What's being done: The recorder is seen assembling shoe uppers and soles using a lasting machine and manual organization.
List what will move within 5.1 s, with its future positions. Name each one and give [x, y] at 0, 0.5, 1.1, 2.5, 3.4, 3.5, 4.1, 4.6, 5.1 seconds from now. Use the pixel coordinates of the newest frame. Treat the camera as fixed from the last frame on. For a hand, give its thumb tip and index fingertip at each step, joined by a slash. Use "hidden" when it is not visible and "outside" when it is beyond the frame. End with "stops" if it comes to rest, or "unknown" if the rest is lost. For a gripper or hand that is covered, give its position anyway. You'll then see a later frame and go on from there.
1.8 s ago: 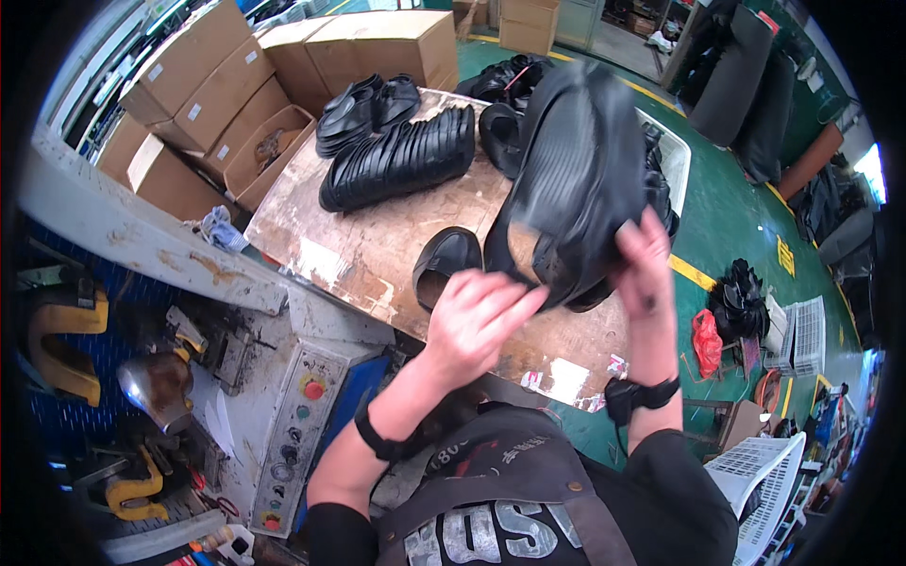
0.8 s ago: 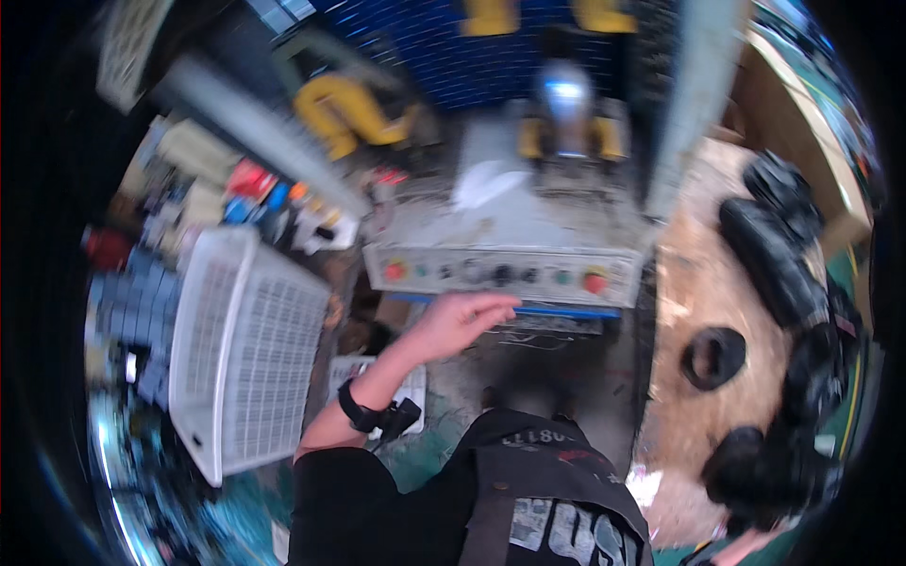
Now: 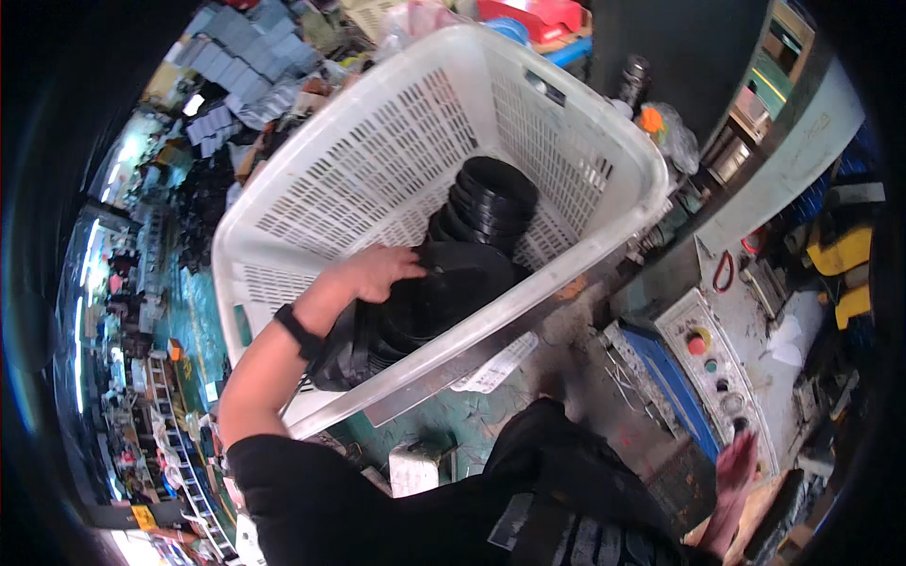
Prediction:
black leather shoe upper: [456, 280] [479, 271] hidden [818, 480] [818, 418] [816, 422] hidden hidden hidden
left hand: [386, 291]/[419, 273] [371, 289]/[373, 271] [714, 441]/[751, 406] unknown
right hand: [755, 437]/[748, 435] [784, 355]/[774, 349] [807, 476]/[810, 458] [793, 492]/[797, 474] [791, 437]/[789, 436] [788, 443]/[787, 444] [789, 359]/[792, 357] [767, 332]/[765, 327] [795, 407]/[784, 400]

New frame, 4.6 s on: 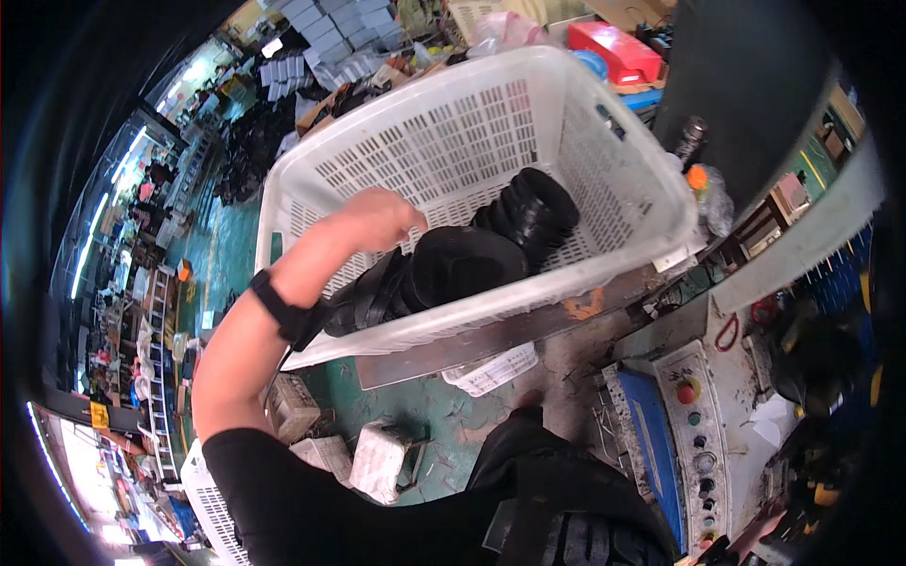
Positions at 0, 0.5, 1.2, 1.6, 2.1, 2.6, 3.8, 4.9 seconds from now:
black leather shoe upper: [817, 365] [817, 365] [817, 365] [817, 426] outside outside hidden hidden
black leather shoe upper: [464, 265] [482, 254] hidden hidden hidden hidden hidden [822, 415]
left hand: [401, 240]/[421, 233] [416, 272]/[412, 269] [752, 463]/[766, 452] [830, 403]/[848, 411] outside outside unknown
right hand: [761, 415]/[760, 411] [766, 491]/[758, 483] [649, 536]/[657, 511] outside/[692, 557] outside outside outside [847, 406]/[845, 397]

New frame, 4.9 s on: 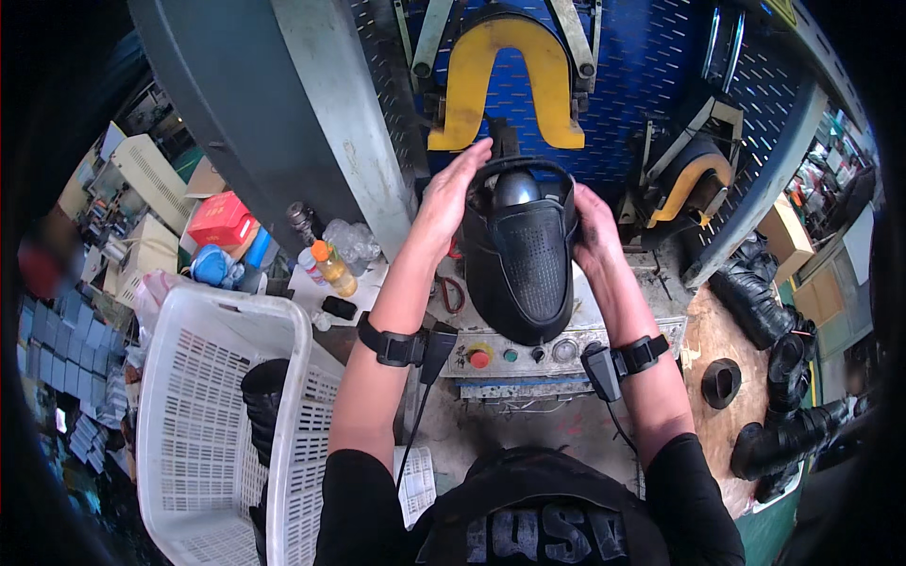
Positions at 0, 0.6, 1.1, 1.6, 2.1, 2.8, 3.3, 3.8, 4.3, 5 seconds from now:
black leather shoe upper: [696, 221] [696, 221] [696, 221] [696, 221] [696, 221] [696, 221] [696, 221] [732, 369] [757, 379] [726, 380]
black leather shoe upper: [520, 255] [521, 267] [515, 205] [525, 219] [464, 236] [547, 188] [535, 194] hidden hidden hidden
left hand: [475, 155]/[489, 142] [527, 174]/[537, 175] [535, 234]/[543, 214] [484, 303]/[506, 288] [512, 337]/[521, 332] [477, 369]/[494, 366] [656, 300]/[660, 281] [722, 391]/[741, 378] [739, 442]/[754, 430] [705, 398]/[712, 397]
right hand: [571, 183]/[560, 186] [565, 312]/[534, 307] [529, 254]/[515, 257] [528, 220]/[522, 232] [475, 264]/[479, 276] [526, 221]/[528, 227] [609, 349]/[598, 353] [744, 377]/[721, 377] [758, 404]/[750, 389] [740, 444]/[733, 439]

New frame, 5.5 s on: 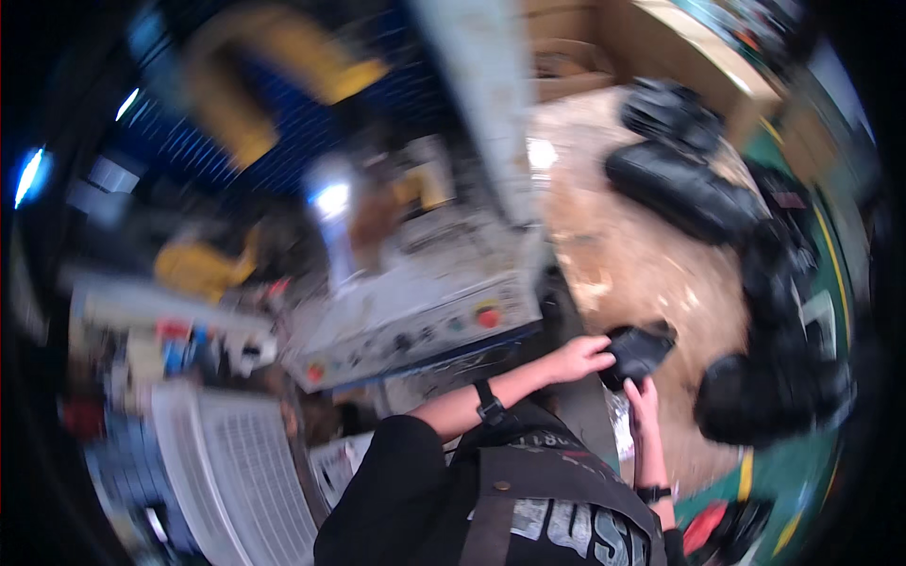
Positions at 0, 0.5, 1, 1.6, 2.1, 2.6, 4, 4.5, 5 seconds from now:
black leather shoe upper: [636, 354] [422, 407] [169, 412] [226, 390] [259, 426] hidden hidden hidden hidden
black leather shoe upper: [636, 354] [389, 431] [155, 451] [213, 414] [239, 452] hidden hidden hidden hidden
tall stack of black shoe uppers: [772, 399] hidden hidden hidden hidden hidden [778, 394] [722, 364] [705, 361]
loose stack of black shoe uppers: [172, 429] [172, 429] [172, 429] [296, 482] [262, 515] [265, 507] hidden hidden hidden
left hand: [612, 361]/[616, 353] [361, 469]/[365, 453] [213, 554]/[213, 548] [239, 562]/[236, 557] [246, 545]/[247, 540] [268, 528]/[267, 525] unknown
right hand: [627, 380]/[629, 365] [413, 454]/[409, 438] [177, 452]/[169, 441] [239, 424]/[241, 416] [249, 466]/[265, 466] [231, 477]/[241, 463] unknown

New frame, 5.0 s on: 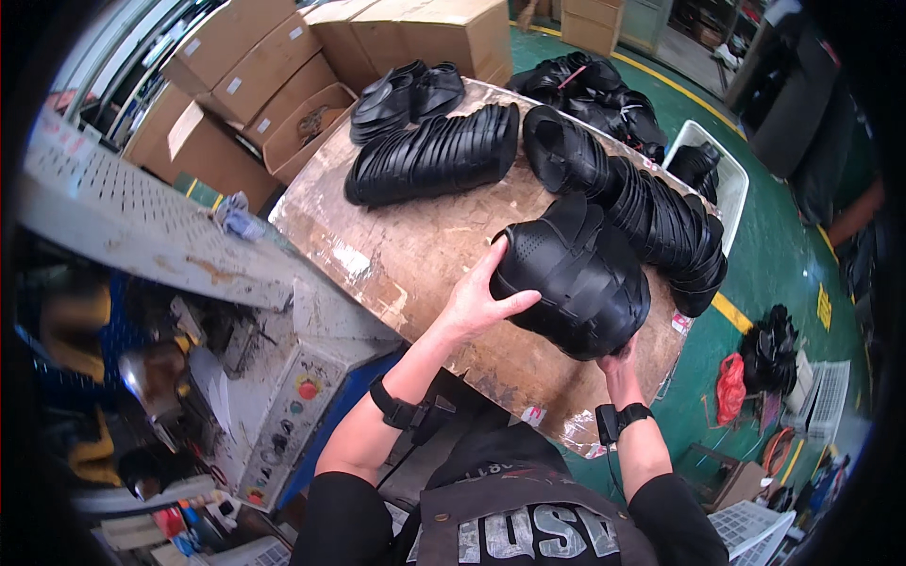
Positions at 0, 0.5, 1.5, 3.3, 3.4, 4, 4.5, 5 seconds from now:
black leather shoe upper: hidden [154, 527] hidden outside outside outside hidden hidden
tall stack of black shoe uppers: [576, 279] [426, 436] outside hidden hidden outside stops
left hand: [536, 296]/[504, 235] [387, 553]/[309, 504] outside [167, 545]/[170, 553] [173, 557]/[177, 561] outside outside outside
right hand: [633, 314]/[612, 303] [587, 346]/[564, 338] outside [197, 514]/[204, 526] [194, 538]/[194, 531] outside [128, 545]/outside outside

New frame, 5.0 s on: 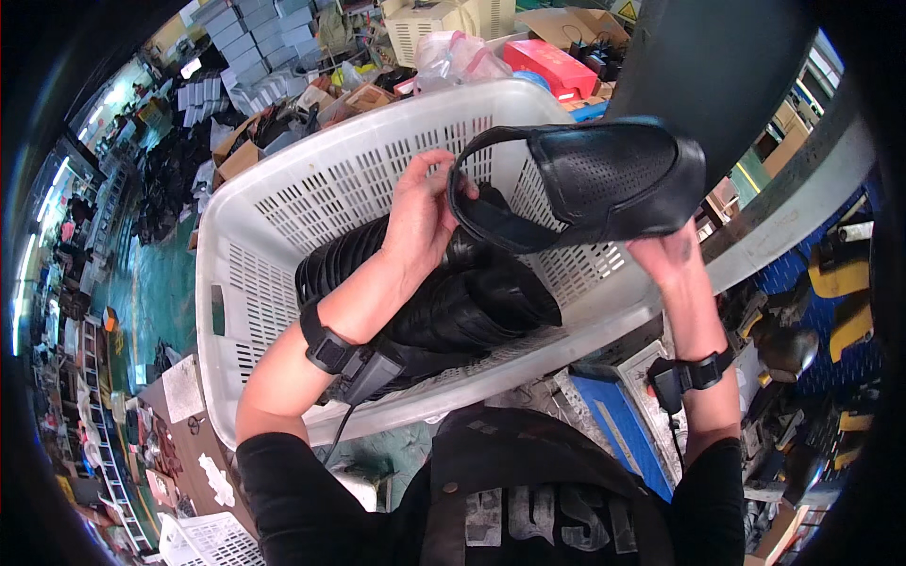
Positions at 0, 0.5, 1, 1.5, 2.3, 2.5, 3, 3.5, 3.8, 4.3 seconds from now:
black leather shoe upper: [587, 184] [553, 164] [545, 173] [537, 200] [538, 282] [541, 292] [542, 292] [522, 278] [532, 298] [530, 288]
left hand: [448, 167]/[453, 158] [489, 236]/[490, 196] [523, 224]/[518, 179] [516, 263]/[517, 255] [482, 326]/[493, 320] [487, 325]/[499, 321] [489, 327]/[501, 324] [485, 322]/[497, 313] [485, 326]/[497, 313] [478, 336]/[493, 322]
right hand: [672, 169]/[633, 153] [574, 179]/[564, 154] [551, 159]/[542, 160] [543, 233]/[538, 220] [556, 276]/[558, 273] [557, 274]/[563, 271] [553, 274]/[560, 265] [519, 270]/[525, 241] [503, 284]/[507, 268] [513, 268]/[515, 254]

